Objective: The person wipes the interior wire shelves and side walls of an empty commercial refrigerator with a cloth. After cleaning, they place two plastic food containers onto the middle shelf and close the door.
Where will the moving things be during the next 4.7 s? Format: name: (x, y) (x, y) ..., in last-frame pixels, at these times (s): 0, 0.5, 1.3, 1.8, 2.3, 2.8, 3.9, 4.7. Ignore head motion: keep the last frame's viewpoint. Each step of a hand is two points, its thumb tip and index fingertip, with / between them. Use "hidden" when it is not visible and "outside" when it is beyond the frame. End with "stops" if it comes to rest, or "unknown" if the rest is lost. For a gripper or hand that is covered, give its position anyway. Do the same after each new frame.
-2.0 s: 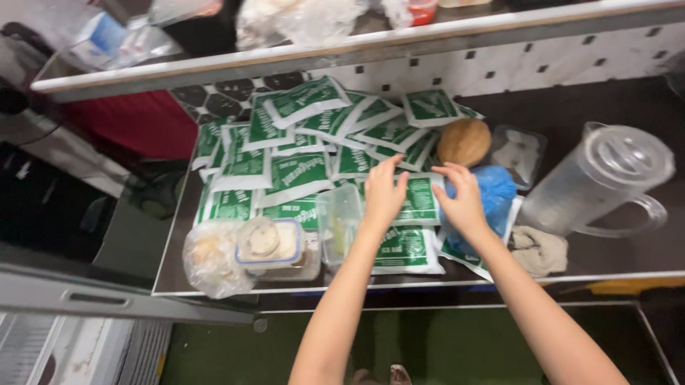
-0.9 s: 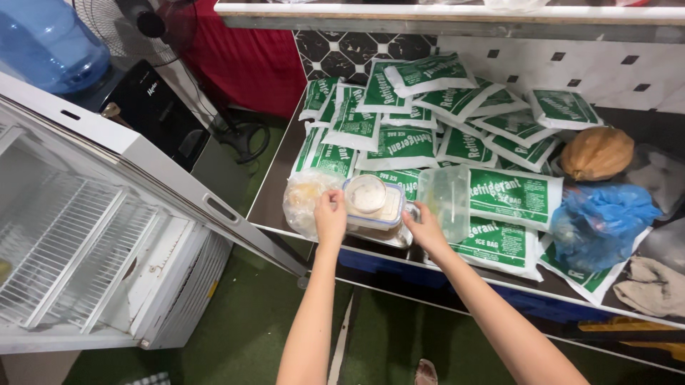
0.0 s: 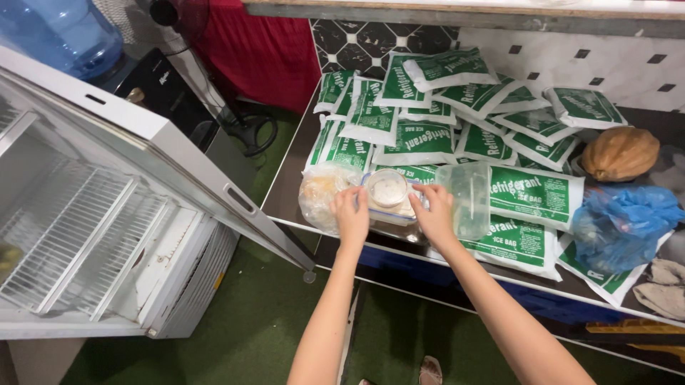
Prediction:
small round plastic tub: (386, 189) (365, 182) (366, 180) (420, 137) (523, 135) (540, 145) (543, 137) (543, 137)
clear food container with blue-rimmed lid: (391, 202) (389, 203) (394, 202) (468, 152) (542, 155) (541, 163) stops
black rectangular food container with clear lid: (393, 227) (393, 227) (393, 227) (393, 227) (393, 227) (393, 227) (403, 211) (374, 181)
left hand: (364, 193)/(359, 189) (352, 188)/(344, 184) (354, 185)/(347, 182) (403, 142)/(398, 141) (510, 129)/(501, 130) (512, 144)/(507, 139) (378, 188)/(369, 183) (332, 182)/(319, 168)
right hand: (411, 198)/(415, 186) (392, 205)/(395, 181) (401, 230)/(403, 176) (460, 189)/(487, 139) (523, 184)/(572, 148) (523, 181)/(572, 137) (432, 216)/(448, 187) (418, 175)/(418, 161)

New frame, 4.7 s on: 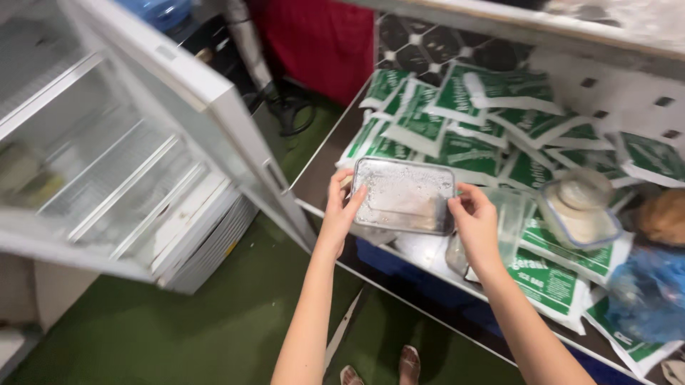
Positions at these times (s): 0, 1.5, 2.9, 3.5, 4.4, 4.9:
black rectangular food container with clear lid: (404, 196) (117, 208) (128, 120) (109, 103) (83, 80) (73, 75)
left hand: (365, 189)/(355, 172) (33, 228)/(62, 223) (131, 176)/(118, 170) (114, 167)/(103, 160) (112, 167)/(100, 159) (110, 159)/(96, 155)
right hand: (450, 202)/(453, 187) (120, 193)/(135, 179) (142, 125)/(160, 119) (132, 127)/(109, 109) (103, 100)/(98, 86) (121, 118)/(106, 99)

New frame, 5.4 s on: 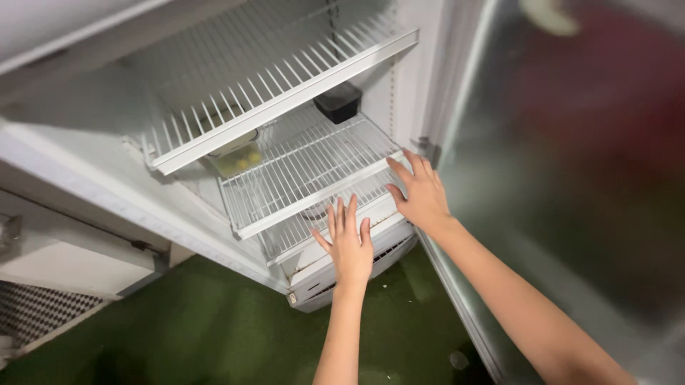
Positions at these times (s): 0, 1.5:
left hand: (365, 221)/(350, 199) (317, 231)/(294, 207)
right hand: (389, 189)/(388, 161) (371, 206)/(358, 179)

